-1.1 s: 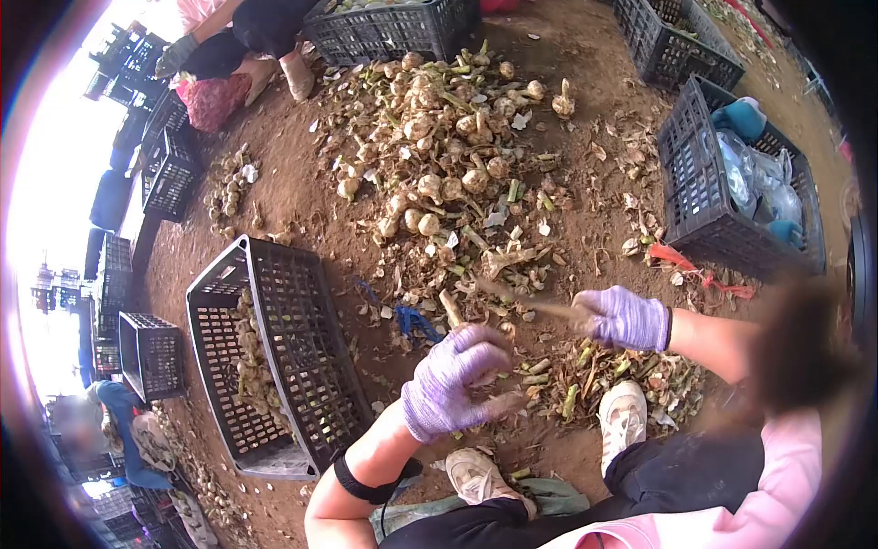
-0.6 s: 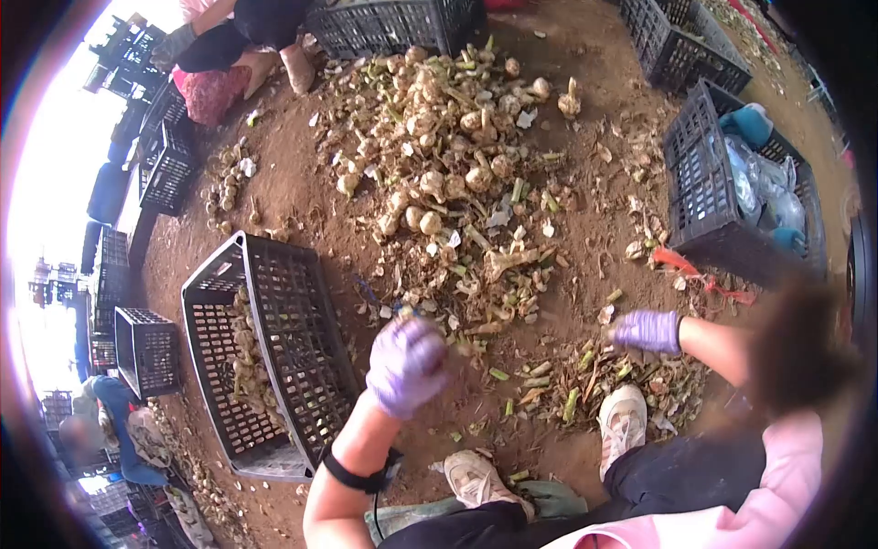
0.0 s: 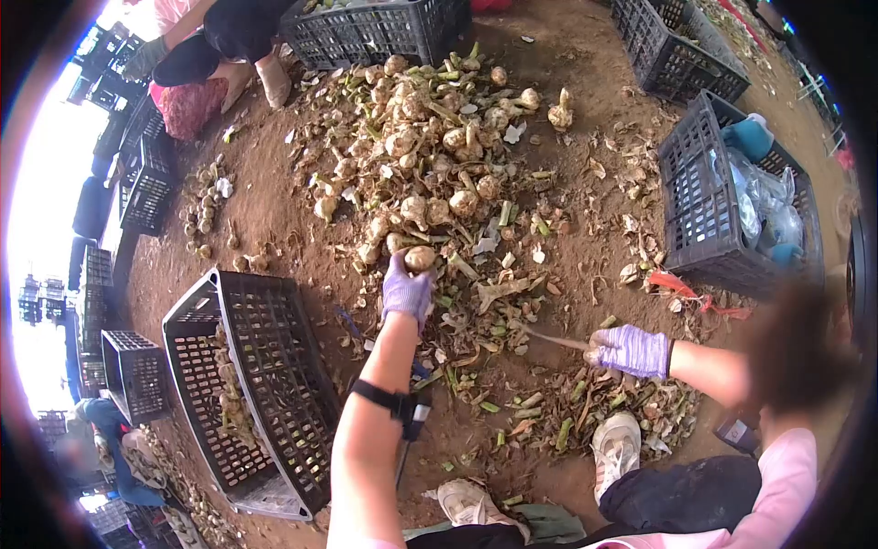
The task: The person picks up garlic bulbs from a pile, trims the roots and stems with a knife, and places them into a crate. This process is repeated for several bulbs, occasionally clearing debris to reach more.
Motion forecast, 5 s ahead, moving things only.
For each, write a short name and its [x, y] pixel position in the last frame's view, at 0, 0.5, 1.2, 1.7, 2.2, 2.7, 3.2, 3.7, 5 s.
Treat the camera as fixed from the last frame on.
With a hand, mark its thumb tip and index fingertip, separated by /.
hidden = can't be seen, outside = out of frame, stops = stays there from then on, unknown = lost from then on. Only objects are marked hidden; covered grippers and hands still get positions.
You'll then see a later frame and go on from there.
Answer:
knife with wooden handle: [565, 342] [481, 405] [580, 326] [492, 406] [570, 346] [561, 347] [532, 330] [465, 425] [569, 356]
garlic bulb: [420, 258] [457, 405] [474, 475] [494, 460] [232, 396] hidden hidden hidden hidden
garlic bulb: [377, 228] [377, 228] [377, 228] [377, 228] [377, 228] [377, 226] [401, 310] [460, 398] [431, 407]
left hand: [435, 272]/[415, 252] [489, 427]/[463, 350] [503, 465]/[489, 415] [510, 444]/[523, 437] [253, 379]/[232, 371] [380, 240]/[359, 215] [419, 320]/[404, 288] [496, 429]/[463, 365] [457, 404]/[462, 398]
right hand: [585, 356]/[596, 363] [537, 427]/[556, 384] [595, 359]/[613, 342] [550, 428]/[556, 412] [595, 359]/[604, 371] [581, 359]/[592, 368] [564, 358]/[581, 355] [520, 442]/[541, 392] [586, 367]/[599, 381]

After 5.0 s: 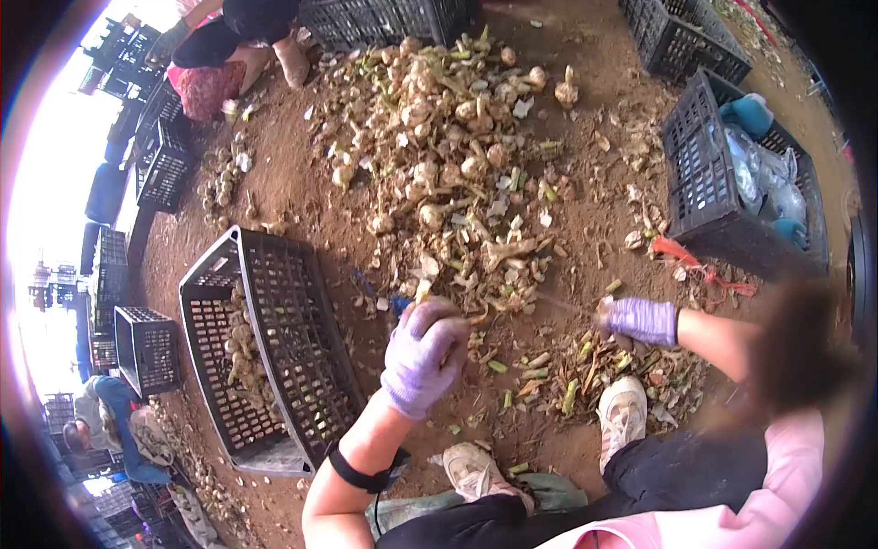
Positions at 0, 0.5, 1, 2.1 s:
knife with wooden handle: [573, 307] hidden hidden [619, 237]
clump of dry garlic stalk scraps: [506, 250] [506, 250] [506, 250] [545, 257]
left hand: [464, 340]/[469, 329] [481, 301]/[487, 285] [488, 303]/[494, 289] [275, 289]/[238, 250]
right hand: [591, 317]/[604, 335] [533, 271]/[548, 292] [513, 275]/[527, 299] [636, 266]/[642, 246]

